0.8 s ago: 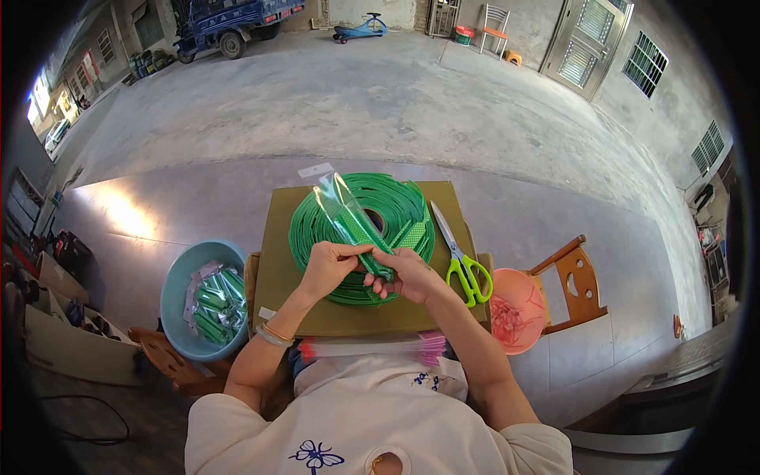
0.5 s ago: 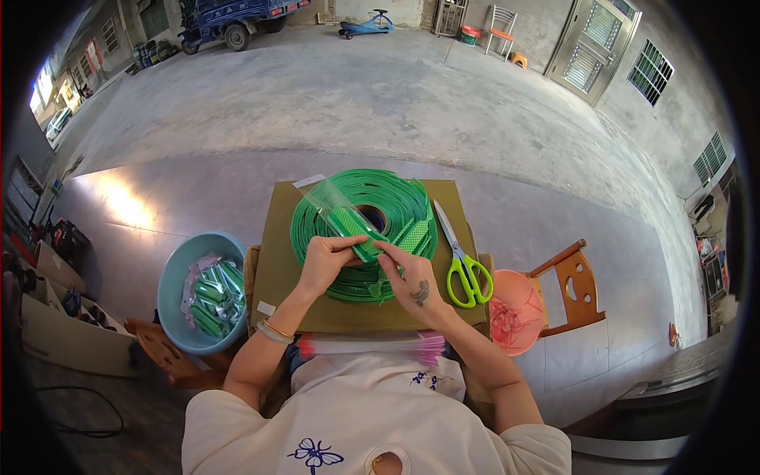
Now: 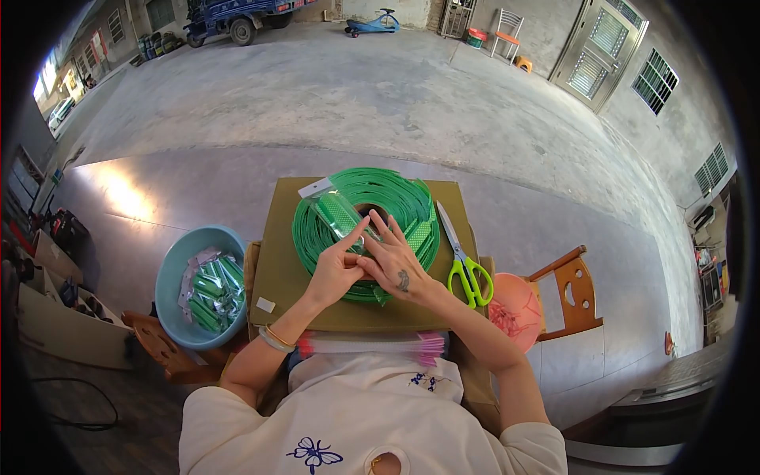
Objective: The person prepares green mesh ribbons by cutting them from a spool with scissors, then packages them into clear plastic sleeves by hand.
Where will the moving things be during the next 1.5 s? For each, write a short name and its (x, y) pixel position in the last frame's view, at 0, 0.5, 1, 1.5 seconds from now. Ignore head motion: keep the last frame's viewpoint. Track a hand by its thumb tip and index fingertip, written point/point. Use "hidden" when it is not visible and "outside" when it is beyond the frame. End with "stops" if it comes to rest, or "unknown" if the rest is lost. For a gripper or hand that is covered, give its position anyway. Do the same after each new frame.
clear plastic sleeve: (337, 217) (330, 212) (363, 222) (364, 231)
bundle of cut green mesh ribbons: (341, 220) (332, 213) (365, 215) (365, 232)
left hand: (365, 266)/(366, 221) (331, 228)/(307, 200) (359, 256)/(356, 236) (365, 277)/(362, 255)
right hand: (359, 258)/(362, 230) (351, 278)/(348, 243) (373, 232)/(388, 213) (371, 295)/(377, 286)

